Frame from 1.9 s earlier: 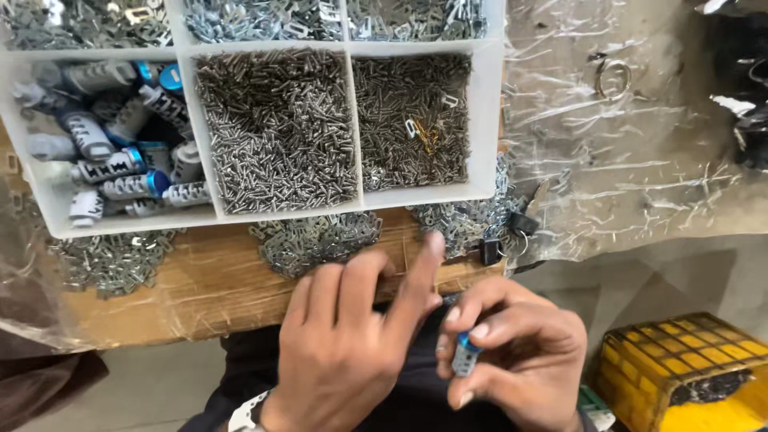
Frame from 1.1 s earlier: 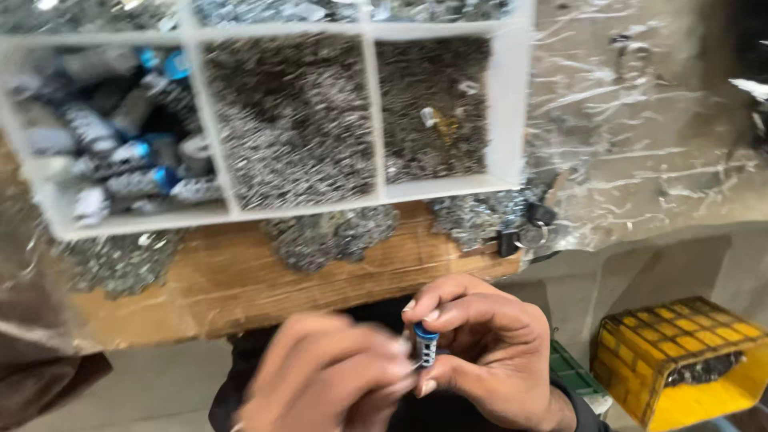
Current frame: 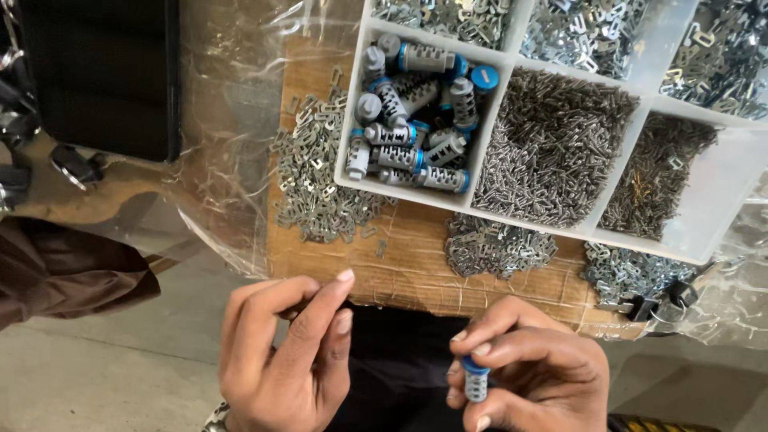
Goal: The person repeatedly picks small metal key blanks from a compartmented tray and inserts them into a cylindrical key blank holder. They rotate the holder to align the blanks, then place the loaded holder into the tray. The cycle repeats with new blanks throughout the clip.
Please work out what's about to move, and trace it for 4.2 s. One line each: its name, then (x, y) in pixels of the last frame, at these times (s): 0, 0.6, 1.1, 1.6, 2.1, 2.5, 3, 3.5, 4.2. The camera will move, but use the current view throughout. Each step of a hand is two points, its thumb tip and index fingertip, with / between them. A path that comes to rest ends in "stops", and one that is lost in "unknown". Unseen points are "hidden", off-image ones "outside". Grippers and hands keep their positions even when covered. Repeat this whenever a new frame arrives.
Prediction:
grey lock cylinder with blue cap: (475, 379) (486, 367) (484, 364) (458, 394) (485, 384) (504, 376) (449, 427) (498, 377) (500, 410)
left hand: (354, 295)/(347, 261) (372, 305)/(383, 293) (448, 356)/(440, 349) (444, 391)/(438, 351) (319, 303)/(313, 295) (503, 391)/(508, 380) (440, 429)/(425, 413) (352, 307)/(361, 302) (477, 402)/(483, 362)
right hand: (472, 400)/(476, 351) (477, 390)/(492, 339) (480, 393)/(494, 342) (467, 415)/(466, 378) (481, 408)/(493, 363) (499, 399)/(515, 353) outside/(456, 394) (493, 403)/(506, 351) outside/(508, 399)

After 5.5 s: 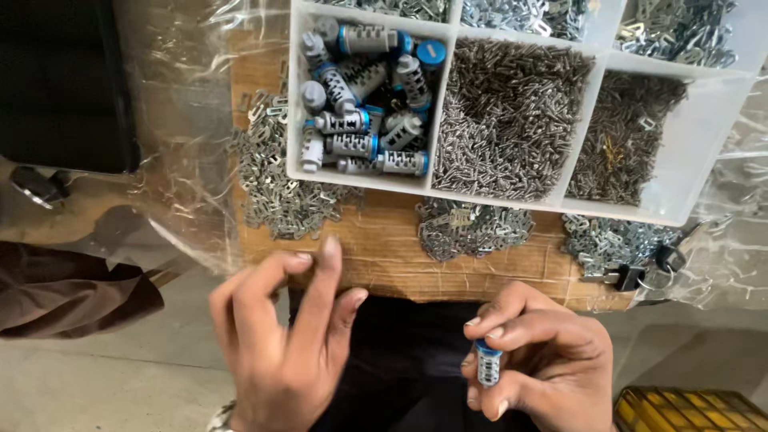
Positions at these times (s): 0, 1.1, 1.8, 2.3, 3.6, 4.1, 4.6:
grey lock cylinder with blue cap: (488, 364) (510, 421) (537, 343) hidden hidden hidden hidden
grey lock cylinder with blue cap: hidden hidden hidden hidden (553, 138) (563, 141) (583, 147)
black-headed keys on a ring: (649, 268) (649, 268) (454, 317) hidden hidden hidden hidden
left hand: (349, 300)/(332, 275) (521, 410)/(512, 376) (583, 333)/(568, 276) (332, 297)/(333, 281) (501, 149)/(506, 117) (510, 154)/(536, 116) (539, 158)/(528, 141)
right hand: (490, 391)/(493, 339) outside/(524, 392) (563, 355)/(553, 322) (447, 321)/(467, 292) (549, 170)/(570, 106) (565, 157)/(595, 99) (571, 174)/(608, 131)

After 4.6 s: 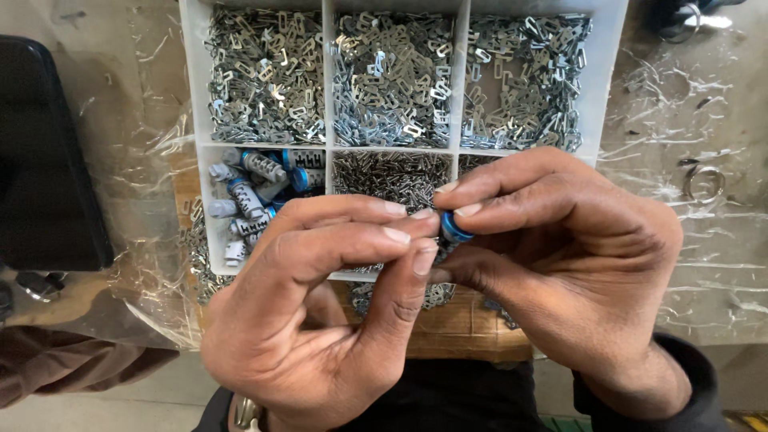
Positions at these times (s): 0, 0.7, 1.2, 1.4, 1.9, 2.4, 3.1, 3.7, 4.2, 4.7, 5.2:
grey lock cylinder with blue cap: (452, 230) (434, 236) (429, 238) (435, 234) (433, 225) (445, 205) (442, 231) (448, 207) (439, 231) (425, 235) (444, 208)
left hand: (407, 248)/(386, 240) (398, 242)/(354, 250) (400, 246)/(357, 260) (399, 246)/(354, 255) (403, 231)/(371, 220) (408, 224)/(383, 225) (430, 250)/(405, 237) (400, 227)/(381, 222) (416, 243)/(398, 234) (415, 261)/(390, 242) (413, 201)/(384, 194)
right hand: (449, 253)/(467, 218) (443, 258)/(456, 228) (441, 249)/(450, 214) (444, 242)/(454, 212) (441, 228)/(445, 193) (455, 229)/(466, 177) (442, 248)/(463, 214) (455, 228)/(467, 180) (439, 252)/(453, 215) (426, 265)/(435, 245) (445, 224)/(458, 178)

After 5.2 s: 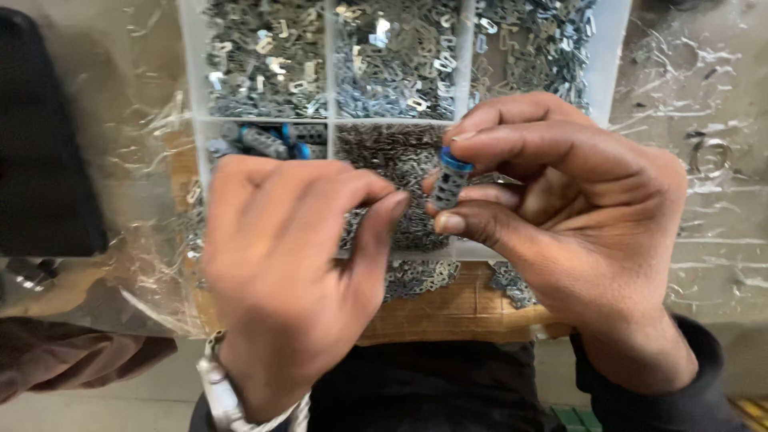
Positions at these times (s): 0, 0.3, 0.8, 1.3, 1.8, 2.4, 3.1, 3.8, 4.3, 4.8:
grey lock cylinder with blue cap: (450, 180) (449, 192) (454, 170) (447, 183) (404, 249) (605, 396) (593, 356) (619, 298) (547, 393) (477, 417)
black-headed keys on a ring: hidden hidden hidden hidden hidden hidden (383, 382) (567, 309) stops
left hand: (420, 170)/(390, 163) (418, 220)/(401, 210) (400, 192)/(382, 186) (415, 217)/(407, 198) (413, 268)/(385, 242) outside (358, 384)/(383, 369) (446, 334)/(479, 319) (389, 346)/(402, 325) (385, 340)/(405, 315)
right hand: (451, 198)/(465, 148) (452, 212)/(466, 173) (455, 194)/(475, 140) (454, 201)/(470, 161) (434, 260)/(430, 245) (585, 421)/(628, 387) (573, 379)/(619, 350) (595, 319)/(640, 291) (529, 427)/(568, 381) outside/(488, 399)

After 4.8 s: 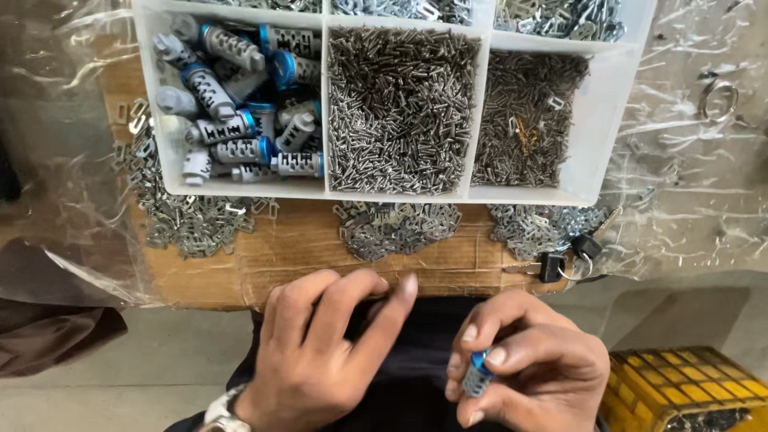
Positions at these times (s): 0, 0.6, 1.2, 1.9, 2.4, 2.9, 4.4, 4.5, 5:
grey lock cylinder with blue cap: (478, 374) (419, 346) (450, 371) (450, 345) (505, 374) (500, 375) (458, 348) (460, 350) (437, 378)
left hand: (376, 302)/(399, 274) (385, 374)/(408, 366) (377, 322)/(389, 310) (420, 369)/(440, 356) (485, 293)/(505, 236) (475, 288)/(478, 205) (461, 361)/(453, 359) (465, 356)/(467, 352) (426, 374)/(415, 347)
right hand: (468, 393)/(491, 355) (424, 384)/(426, 339) (447, 389)/(458, 349) (440, 389)/(455, 335) (495, 402)/(518, 361) (492, 403)/(509, 358) (455, 372)/(468, 326) (455, 374)/(467, 328) (439, 412)/(440, 364)

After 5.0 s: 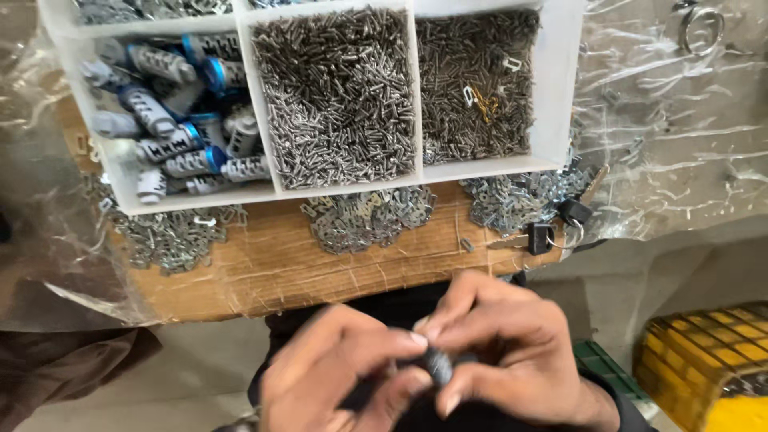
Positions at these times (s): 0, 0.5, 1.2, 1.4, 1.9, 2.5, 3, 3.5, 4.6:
grey lock cylinder with blue cap: (437, 364) (443, 350) (430, 338) (417, 339) (382, 413) (406, 353) (424, 331) (425, 342) (422, 399)
left hand: (423, 361)/(407, 334) (336, 320)/(344, 306) (410, 367)/(403, 359) (404, 370)/(415, 356) (374, 427)/(357, 381) (269, 289)/(268, 275) (406, 341)/(391, 349) (336, 300)/(318, 269) (457, 405)/(448, 360)
right hand: (444, 397)/(437, 349) (440, 383)/(442, 324) (432, 370)/(435, 315) (425, 379)/(422, 329) (388, 418)/(373, 389) (411, 379)/(411, 332) (426, 354)/(431, 311) (428, 377)/(426, 320) (437, 409)/(422, 375)

